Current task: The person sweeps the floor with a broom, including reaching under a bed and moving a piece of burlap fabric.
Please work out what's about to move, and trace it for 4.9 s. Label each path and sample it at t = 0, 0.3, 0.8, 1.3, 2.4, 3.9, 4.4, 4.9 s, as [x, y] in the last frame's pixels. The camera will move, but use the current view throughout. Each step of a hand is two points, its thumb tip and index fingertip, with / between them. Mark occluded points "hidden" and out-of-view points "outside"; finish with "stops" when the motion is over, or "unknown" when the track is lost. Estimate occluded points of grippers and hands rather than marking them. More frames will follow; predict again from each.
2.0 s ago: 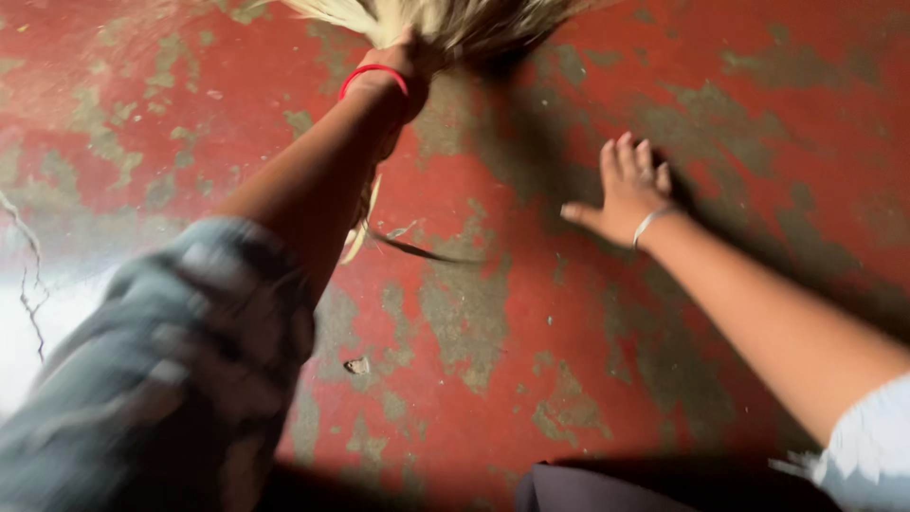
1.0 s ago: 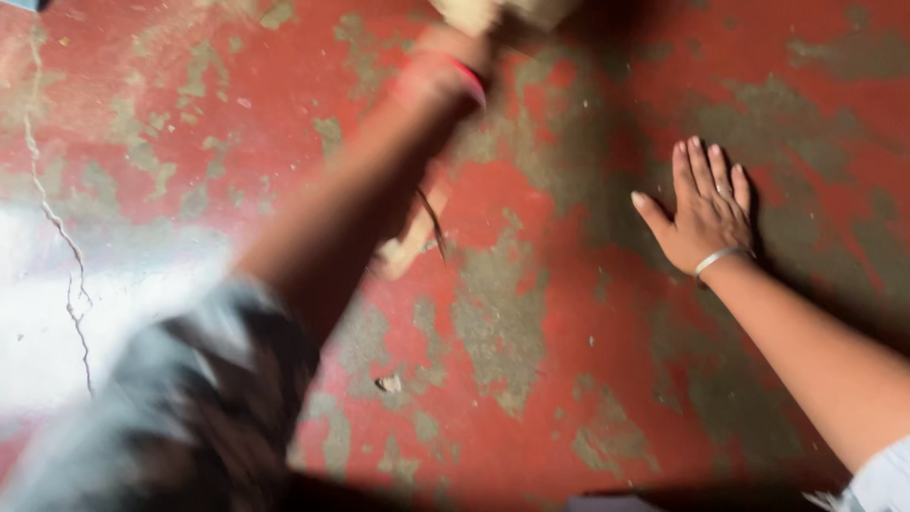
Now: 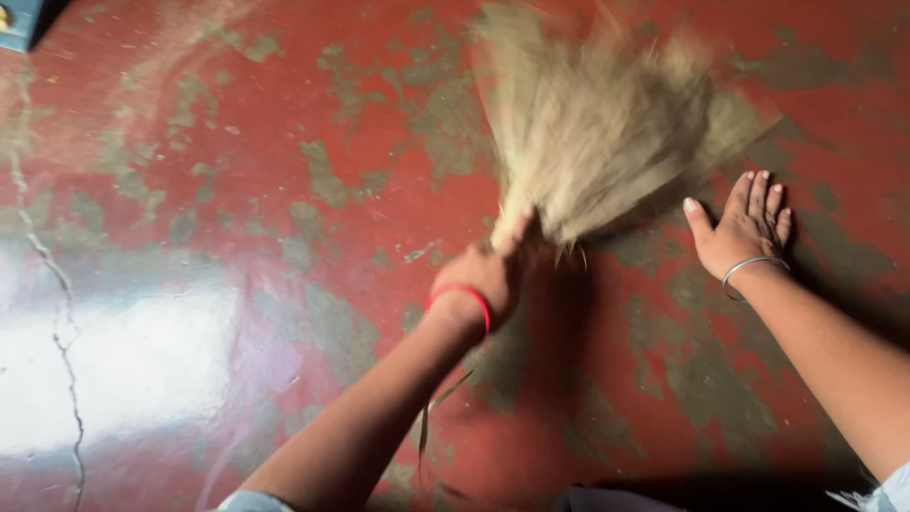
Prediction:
straw hand broom: [562, 192] [397, 131] [613, 159] [411, 63] [403, 44] outside [424, 68] [801, 73]
left hand: [506, 274]/[508, 227] [374, 200]/[355, 208] [544, 208]/[537, 206] [441, 100]/[414, 94] [478, 205]/[434, 166] [521, 268]/[473, 159] [516, 254]/[481, 158] [488, 230]/[435, 147]
right hand: [689, 201]/[754, 165] [694, 217]/[754, 177] [695, 221]/[751, 177] [567, 235]/[593, 184] [506, 183]/[492, 97] [751, 215]/[799, 215] [477, 213]/[488, 132] [690, 174]/[757, 131]

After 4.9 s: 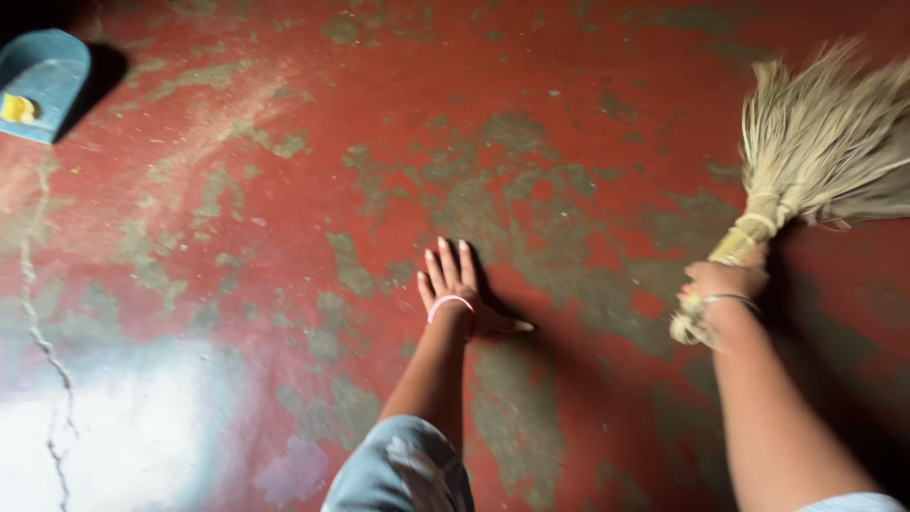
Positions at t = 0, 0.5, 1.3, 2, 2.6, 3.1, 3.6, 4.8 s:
straw hand broom: [779, 192] [473, 131] [636, 147] [504, 122] [402, 213] [531, 247] [287, 266] [648, 131]
left hand: [510, 322]/[458, 242] [476, 284]/[464, 244] [515, 274]/[463, 232] [493, 265]/[456, 232] [428, 237]/[418, 232] [515, 304]/[507, 287] [308, 312]/[275, 303] [427, 105]/[405, 70]
right hand: [692, 271]/[747, 236] [497, 240]/[503, 178] [605, 165]/[633, 143] [508, 223]/[528, 181] [405, 319]/[418, 293] [626, 255]/[628, 247] [485, 319]/[485, 304] [588, 225]/[606, 226]

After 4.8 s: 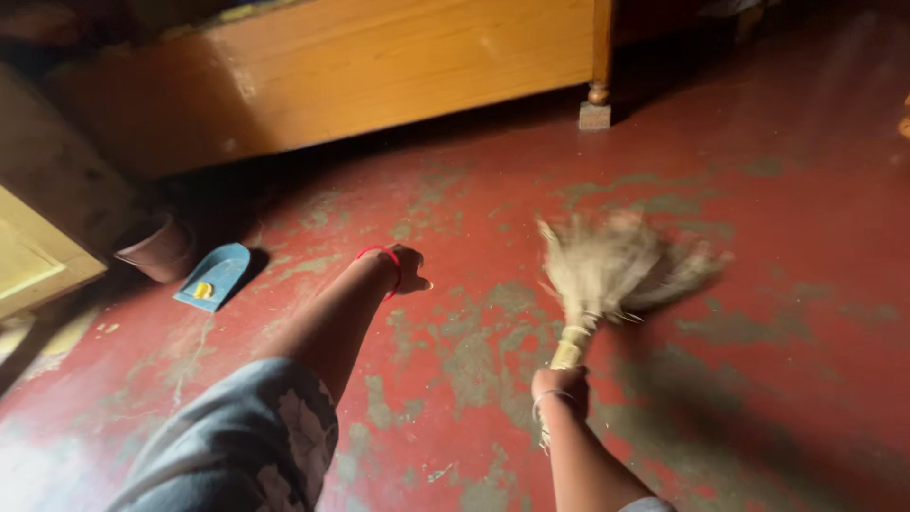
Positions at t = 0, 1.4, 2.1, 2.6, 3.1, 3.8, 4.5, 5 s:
straw hand broom: [590, 302] [442, 188] [435, 229] [564, 185] [422, 230] [457, 233] [379, 226] [345, 304]
left hand: [427, 293]/[417, 271] [409, 265]/[409, 236] [403, 327]/[396, 289] [416, 279]/[404, 240] [325, 327]/[307, 290] [303, 312]/[293, 277] [319, 298]/[304, 276] [309, 306]/[290, 294]
right hand: [552, 374]/[572, 375] [491, 225]/[492, 192] [466, 266]/[462, 246] [552, 235]/[560, 228] [446, 276]/[442, 251] [455, 302]/[462, 267] [396, 303]/[401, 267] [364, 386]/[367, 342]

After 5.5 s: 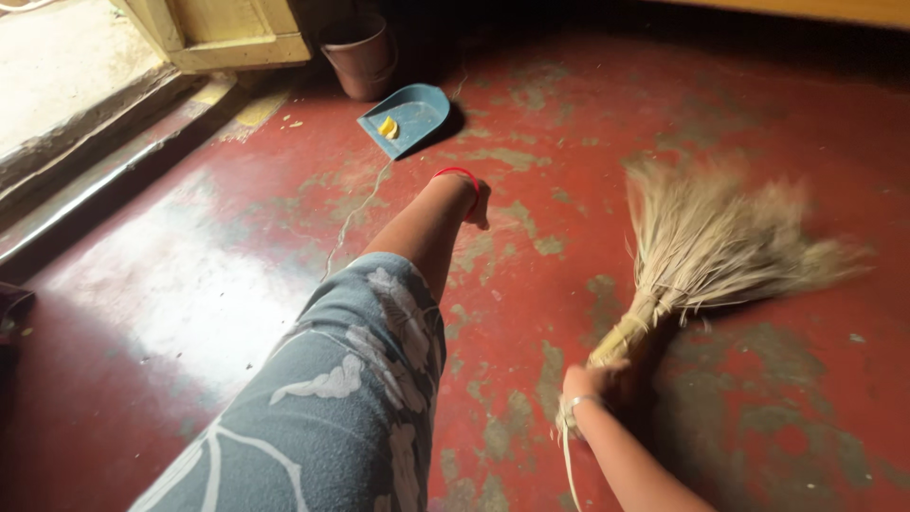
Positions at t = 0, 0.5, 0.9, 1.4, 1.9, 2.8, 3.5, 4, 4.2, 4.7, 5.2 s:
straw hand broom: [671, 284] [502, 213] [612, 218] [478, 274] [518, 315] [499, 345] [552, 293] [471, 203] [515, 145] [622, 173] [669, 260]
left hand: [510, 227]/[476, 204] [509, 223]/[465, 220] [611, 253]/[583, 264] [458, 299]/[434, 305] [486, 341]/[476, 335] [481, 391]/[456, 371] [533, 319]/[511, 311] [456, 247]/[440, 231] [518, 179]/[486, 179] [625, 171]/[580, 185] [556, 353]/[514, 284]
right hand: [583, 365]/[630, 352] [476, 327]/[498, 306] [495, 329]/[512, 323] [539, 366]/[543, 369] [575, 423]/[598, 390] [577, 437]/[589, 376] [577, 436]/[595, 360] [588, 422]/[600, 352] [552, 367]/[570, 341] [596, 286]/[631, 245] [636, 343]/[676, 300]

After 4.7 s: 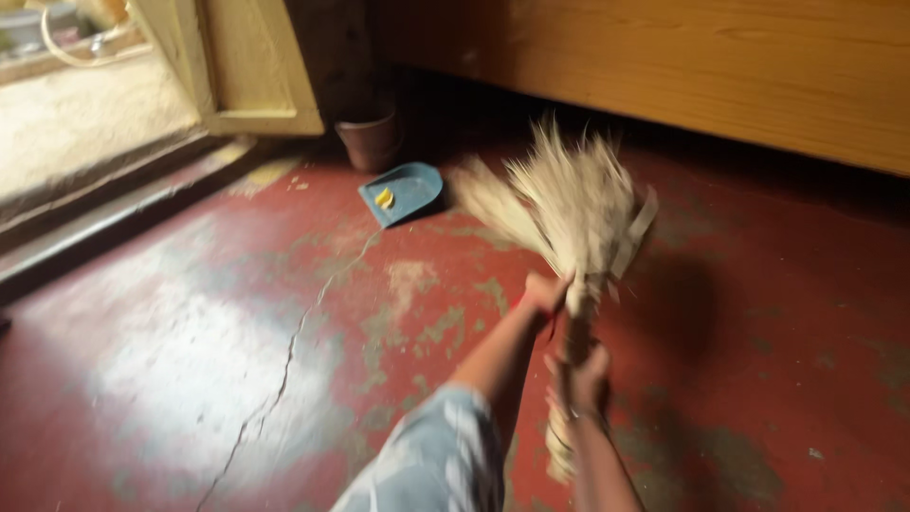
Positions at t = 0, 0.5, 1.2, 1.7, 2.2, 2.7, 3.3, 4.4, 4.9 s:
straw hand broom: [583, 263] [631, 350] [715, 373] [523, 325] [811, 456] [532, 335] outside outside [811, 325]
left hand: [584, 261]/[549, 270] [514, 434]/[480, 358] [511, 439]/[502, 359] [559, 349]/[507, 328] [577, 384]/[534, 347] [603, 381]/[553, 337] [646, 429]/[614, 374] outside/[784, 428] outside/[771, 420]
right hand: [553, 367]/[590, 331] [596, 431]/[637, 390] [648, 430]/[711, 405] [530, 441]/[540, 411] [703, 485]/[777, 486] [573, 447]/[575, 424] outside outside [806, 384]/[817, 363]

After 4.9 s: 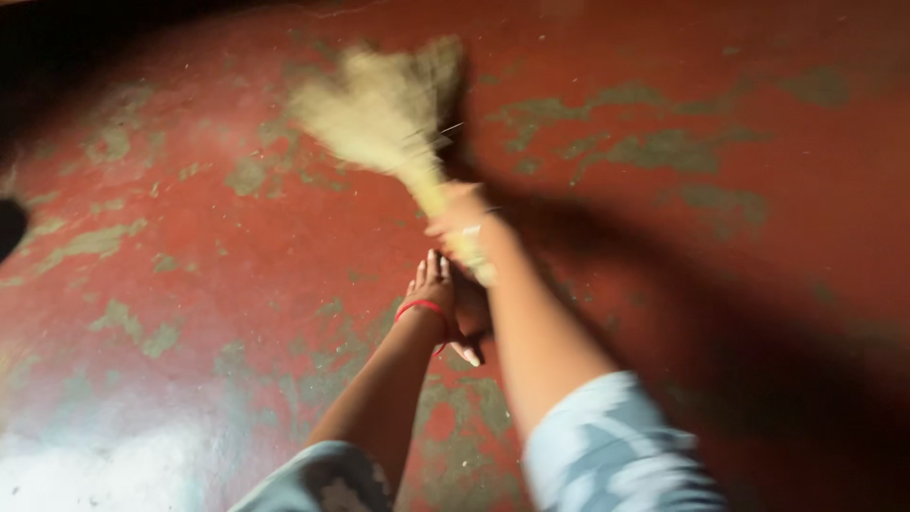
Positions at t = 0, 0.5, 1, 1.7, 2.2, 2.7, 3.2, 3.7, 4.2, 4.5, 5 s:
straw hand broom: [405, 149] [597, 127] [764, 111] [368, 121] [327, 84] [520, 190] [271, 163] [514, 103] [579, 46] [879, 41] outside
left hand: [461, 366]/[436, 260] [510, 318]/[450, 237] [539, 264]/[485, 212] [513, 300]/[483, 244] [344, 268]/[332, 223] [398, 226]/[399, 196] [274, 230]/[241, 191] [229, 195]/[194, 127] [555, 93]/[522, 52] [654, 156]/[624, 113] [688, 199]/[617, 130]
right hand: [431, 213]/[438, 182] [586, 241]/[605, 236] [748, 168]/[749, 176] [391, 182]/[403, 183] [406, 146]/[409, 116] [524, 308]/[549, 242] [354, 246]/[353, 179] [509, 190]/[519, 158] [568, 187]/[574, 138] [769, 117]/[824, 90] [711, 46]/[714, 6]

